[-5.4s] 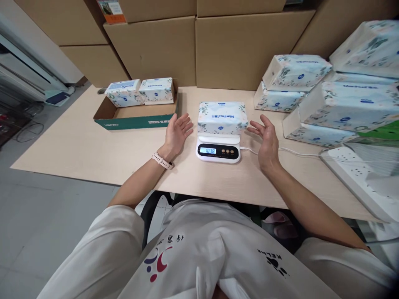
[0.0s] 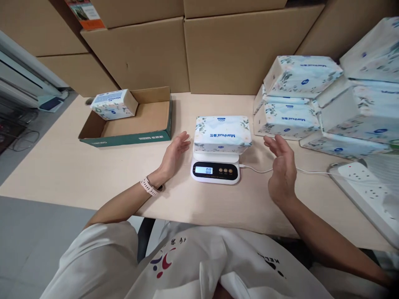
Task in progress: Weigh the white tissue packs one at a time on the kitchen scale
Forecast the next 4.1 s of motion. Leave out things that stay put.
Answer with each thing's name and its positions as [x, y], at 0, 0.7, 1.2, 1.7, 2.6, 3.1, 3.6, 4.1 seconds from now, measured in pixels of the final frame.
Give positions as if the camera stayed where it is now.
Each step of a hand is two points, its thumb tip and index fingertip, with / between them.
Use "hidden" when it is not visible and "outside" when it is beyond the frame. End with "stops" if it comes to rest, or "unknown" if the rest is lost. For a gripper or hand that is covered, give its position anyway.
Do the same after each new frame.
white tissue pack: [223, 133] [223, 133] [223, 133] [223, 133] [308, 96] stops
white tissue pack: [114, 105] [114, 105] [114, 105] [114, 105] [114, 105] [114, 105] [120, 106] [138, 100]
left hand: [179, 135]/[188, 132] [179, 136]/[188, 136] [181, 137]/[188, 137] [186, 138]/[193, 127] [293, 85]/[278, 81] unknown
right hand: [274, 159]/[275, 137] [268, 159]/[255, 142] [268, 159]/[251, 145] [249, 152]/[257, 127] [305, 104]/[316, 88] [164, 155]/[156, 128] [134, 127]/[140, 115] [130, 90]/[151, 90]

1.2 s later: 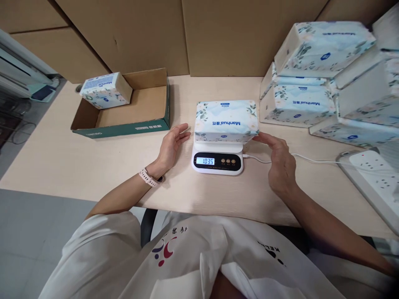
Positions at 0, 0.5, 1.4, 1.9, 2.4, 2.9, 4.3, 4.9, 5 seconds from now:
white tissue pack: [226, 121] [226, 121] [328, 73] stops
white tissue pack: [106, 91] [106, 91] [106, 91] [106, 91] [112, 92] [130, 85] [219, 123] stops
left hand: [179, 126]/[188, 126] [185, 126]/[193, 115] [312, 59]/[292, 56] unknown
right hand: [275, 149]/[256, 134] [255, 142]/[264, 113] [323, 83]/[338, 63] [161, 146]/[151, 116] [127, 115]/[134, 102] [118, 70]/[144, 72] [265, 141]/[260, 120] [261, 143]/[255, 123] [260, 143]/[253, 124]

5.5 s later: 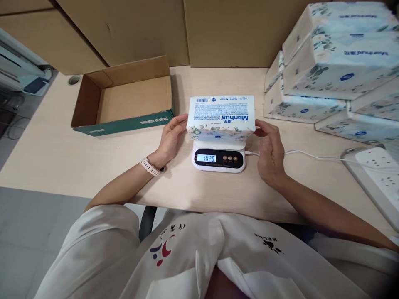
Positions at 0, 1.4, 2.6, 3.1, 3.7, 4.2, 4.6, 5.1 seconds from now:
white tissue pack: [221, 118] [224, 116] [378, 26] stops
white tissue pack: [379, 98] [379, 98] [379, 98] outside [378, 108] [230, 119] stops
left hand: [189, 126]/[188, 119] [192, 129]/[203, 104] outside outside [290, 146]/[278, 110] [206, 148]/[197, 125] [183, 129]/[184, 123] [179, 126]/[185, 126]
right hand: [263, 141]/[255, 121] [247, 148]/[266, 112] outside unknown

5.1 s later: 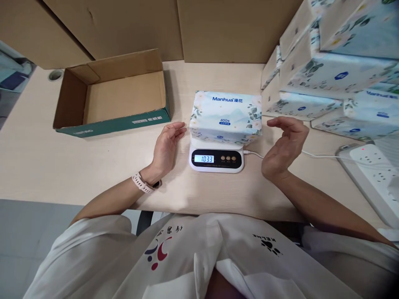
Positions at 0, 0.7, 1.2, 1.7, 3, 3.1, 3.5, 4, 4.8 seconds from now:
white tissue pack: [226, 116] [226, 116] [226, 116] [226, 116] [226, 116] [226, 116] [226, 116] [123, 54] [78, 80]
left hand: [175, 127]/[180, 126] [174, 126]/[181, 128] [172, 125]/[182, 129] [173, 125]/[182, 128] [172, 125]/[180, 126] [172, 125]/[180, 126] [177, 131]/[183, 110] [114, 90]/[54, 18] [120, 94]/[123, 92]
right hand: [288, 143]/[277, 121] [287, 141]/[275, 118] [285, 140]/[273, 119] [271, 146]/[272, 119] [246, 154]/[283, 111] [250, 151]/[282, 110] [268, 140]/[274, 109] [170, 97]/[167, 43] [148, 117]/[160, 118]

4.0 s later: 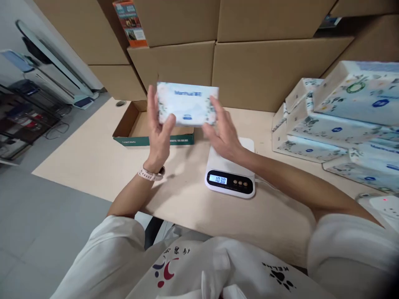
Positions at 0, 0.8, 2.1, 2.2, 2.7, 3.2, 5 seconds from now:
white tissue pack: [365, 93] [365, 93] [324, 102] [269, 129] [238, 146] stops
white tissue pack: [187, 104] [143, 110] stops
left hand: [175, 120]/[160, 86] [162, 120]/[164, 118] unknown
right hand: [203, 127]/[208, 97] [180, 137]/[186, 140] [366, 137]/[372, 119] [300, 156]/[309, 138] [275, 172]/[276, 153] [284, 175]/[281, 152] [268, 177]/[276, 145]

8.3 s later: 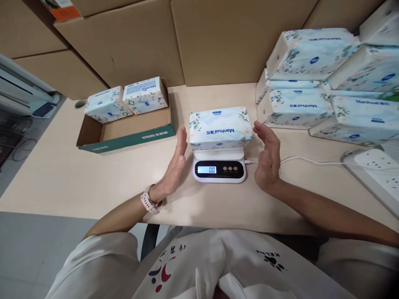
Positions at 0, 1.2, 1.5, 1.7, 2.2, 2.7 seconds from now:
left hand: [179, 157]/[182, 128] [177, 156]/[183, 128] [177, 156]/[182, 128] [177, 155]/[181, 128] [181, 158]/[178, 129] [190, 152]/[176, 119]
right hand: [262, 153]/[263, 126] [260, 155]/[261, 124] [260, 155]/[263, 125] [260, 155]/[265, 124] [255, 158]/[264, 123] [257, 149]/[266, 117]

